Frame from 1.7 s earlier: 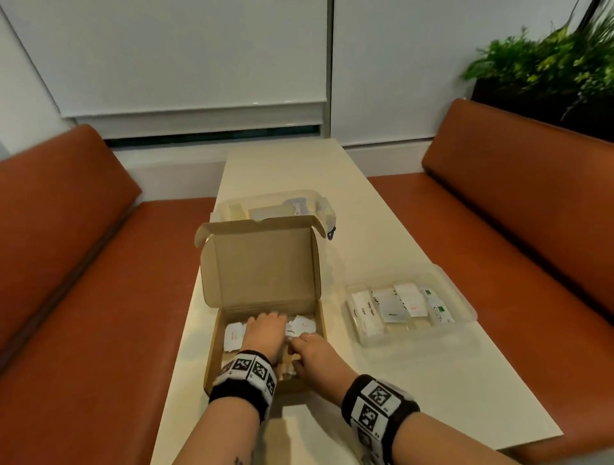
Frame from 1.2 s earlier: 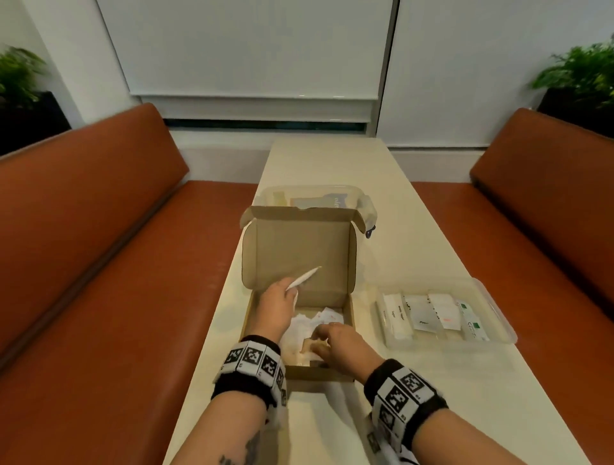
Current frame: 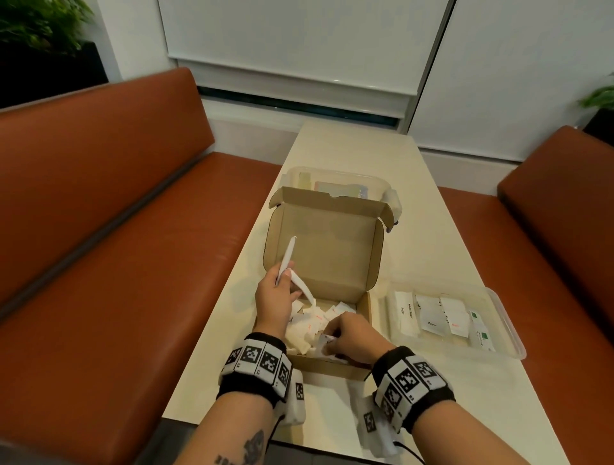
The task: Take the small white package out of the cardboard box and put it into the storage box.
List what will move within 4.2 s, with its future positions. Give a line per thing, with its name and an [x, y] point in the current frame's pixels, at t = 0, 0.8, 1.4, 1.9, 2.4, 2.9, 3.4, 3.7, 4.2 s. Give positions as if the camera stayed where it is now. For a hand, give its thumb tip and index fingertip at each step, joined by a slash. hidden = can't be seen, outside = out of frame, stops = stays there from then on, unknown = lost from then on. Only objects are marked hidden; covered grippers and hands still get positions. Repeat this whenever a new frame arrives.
bunch of white stick packets: [289, 266] [272, 258] [290, 267] [311, 261] [350, 256] [432, 280] [464, 279] [459, 274] [453, 271]
white and green Stevia packet: [326, 342] [341, 302] [349, 286] [340, 290] [390, 278] [515, 302] [513, 298] [507, 298] [500, 286]
left hand: [285, 270]/[291, 260] [285, 266]/[286, 260] [298, 264]/[287, 253] [325, 262]/[333, 269] [369, 258]/[372, 261] [443, 273]/[444, 271] [482, 293]/[478, 297] [477, 285]/[473, 291] [469, 281]/[465, 283]
right hand: [323, 349]/[328, 346] [332, 296]/[331, 294] [341, 278]/[339, 277] [331, 280]/[329, 283] [380, 267]/[384, 274] [485, 289]/[494, 296] [497, 293]/[509, 290] [492, 289]/[491, 289] [484, 280]/[480, 279]

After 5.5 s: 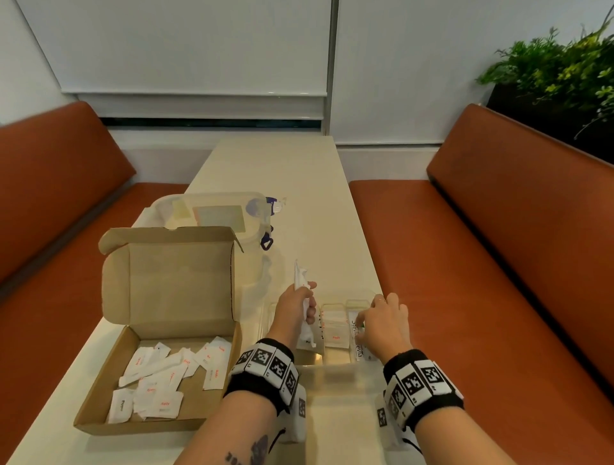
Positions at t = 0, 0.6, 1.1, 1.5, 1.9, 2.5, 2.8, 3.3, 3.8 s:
bunch of white stick packets: [303, 292] [282, 290] [274, 291] [274, 285] [290, 279] [288, 285] [274, 287] [275, 287] [278, 297]
small white packet with red print: hidden hidden [296, 314] [302, 302] [316, 302] [321, 304] [334, 329] stops
left hand: [308, 295]/[315, 287] [287, 283]/[292, 279] [287, 290]/[291, 285] [299, 295]/[292, 292] [309, 295]/[300, 294] [309, 304]/[299, 304] [291, 293]/[290, 295] [287, 290]/[289, 293] [282, 291]/[294, 299]
right hand: [355, 325]/[356, 319] [305, 306]/[306, 308] [291, 301]/[294, 294] [306, 299]/[309, 306] [321, 294]/[323, 289] [328, 299]/[327, 299] [338, 325]/[338, 327] [337, 338]/[340, 337] [337, 336]/[339, 337]

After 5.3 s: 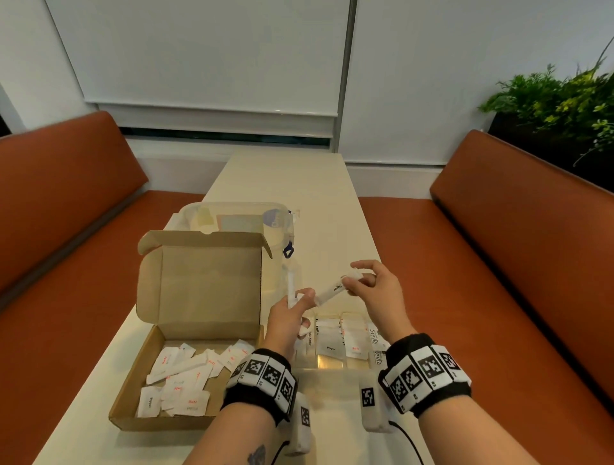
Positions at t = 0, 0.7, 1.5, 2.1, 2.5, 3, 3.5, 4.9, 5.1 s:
bunch of white stick packets: [292, 289] [279, 297] [280, 300] [282, 300] [278, 296] [286, 291] [306, 292] stops
white stick packet: [335, 290] [319, 314] [302, 340] [301, 339] [304, 340] stops
white stick packet: hidden hidden hidden hidden [298, 326] [339, 288] [345, 296] [340, 291] [342, 287]
left hand: [312, 288]/[313, 291] [281, 287]/[294, 294] [285, 296]/[295, 310] [286, 297]/[295, 308] [288, 296]/[296, 300] [296, 294]/[306, 301] [327, 298]/[324, 302] [328, 294]/[327, 298] [324, 298]/[320, 303]
right hand: [346, 277]/[352, 265] [316, 310]/[322, 305] [313, 323]/[310, 326] [307, 338]/[304, 328] [294, 324]/[297, 323] [351, 282]/[349, 287] [351, 283]/[356, 297] [338, 292]/[340, 294] [340, 290]/[341, 284]

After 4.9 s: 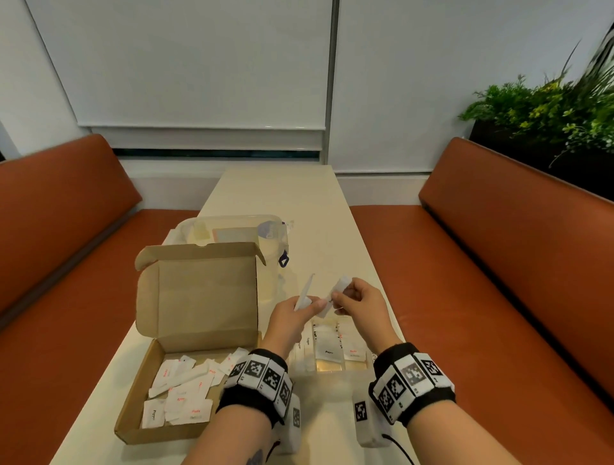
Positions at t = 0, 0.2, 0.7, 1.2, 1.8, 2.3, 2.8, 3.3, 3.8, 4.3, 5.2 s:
bunch of white stick packets: [304, 293] [301, 296] [294, 292] [293, 286] [276, 284] [270, 285] [272, 284] [284, 286] [304, 286] [299, 281] [296, 285]
white stick packet: [335, 294] [337, 291] [320, 303] [316, 307] [325, 335] [301, 342] hidden hidden hidden [305, 343] [305, 343]
white stick packet: hidden hidden hidden hidden hidden hidden [292, 321] [319, 295] [330, 291] [320, 303] [326, 315]
left hand: [323, 298]/[322, 302] [320, 303]/[316, 307] [314, 300]/[308, 305] [312, 293]/[308, 298] [283, 284]/[294, 290] [277, 285]/[290, 290] [284, 287]/[298, 291] [298, 291]/[309, 289] [317, 286]/[323, 295] [321, 291]/[317, 294] [313, 290]/[312, 296]
right hand: [333, 296]/[334, 298] [335, 294]/[335, 288] [321, 309]/[328, 308] [313, 324]/[318, 321] [320, 326]/[323, 321] [305, 336]/[302, 336] [304, 299]/[302, 316] [338, 289]/[333, 288] [335, 271]/[339, 274] [321, 313]/[325, 316] [324, 309]/[329, 301]

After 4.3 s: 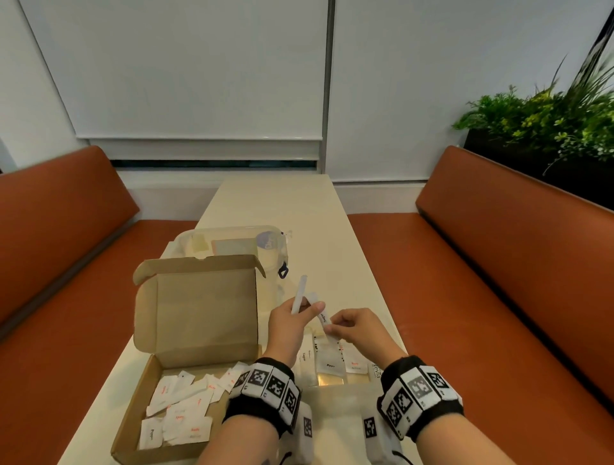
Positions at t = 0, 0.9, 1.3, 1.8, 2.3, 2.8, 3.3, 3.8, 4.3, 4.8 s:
bunch of white stick packets: [299, 293] [296, 297] [278, 299] [275, 298] [299, 308] [326, 308] [335, 308] [326, 308] [348, 297] [327, 314]
white stick packet: [321, 315] [328, 328] [310, 353] [296, 360] stops
left hand: [321, 303]/[317, 307] [313, 303]/[313, 309] [280, 299]/[293, 308] [277, 301]/[290, 308] [292, 299]/[311, 317] [333, 305]/[334, 311] [324, 301]/[317, 289] [323, 297]/[317, 288] [335, 316]/[331, 309] [313, 301]/[316, 303]
right hand: [322, 326]/[326, 328] [325, 321]/[329, 313] [308, 343]/[311, 340] [295, 359]/[296, 344] [318, 304]/[315, 296] [338, 295]/[335, 295] [349, 315]/[350, 310] [328, 314]/[328, 304] [338, 303]/[345, 305] [340, 305]/[344, 295]

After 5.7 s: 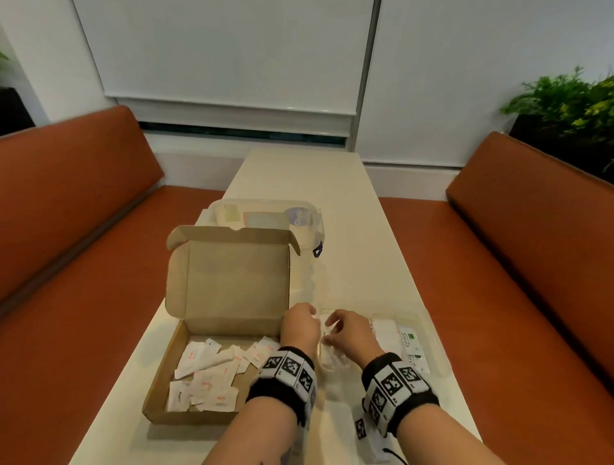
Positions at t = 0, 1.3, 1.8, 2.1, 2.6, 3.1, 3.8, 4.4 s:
bunch of small white sachets: [212, 376] [212, 376] [223, 373] [207, 371] [205, 365] [222, 354] [254, 316] [333, 300]
left hand: [311, 318]/[312, 310] [199, 366]/[210, 351] [207, 341]/[213, 343] [192, 346]/[196, 347] [195, 347]/[197, 349] [191, 338]/[200, 332] [229, 282]/[271, 295] [341, 285]/[355, 284]
right hand: [326, 339]/[326, 327] [239, 380]/[235, 370] [228, 376]/[238, 350] [207, 405]/[222, 335] [210, 402]/[204, 375] [222, 351]/[240, 324] [253, 311]/[255, 307] [343, 287]/[340, 274]

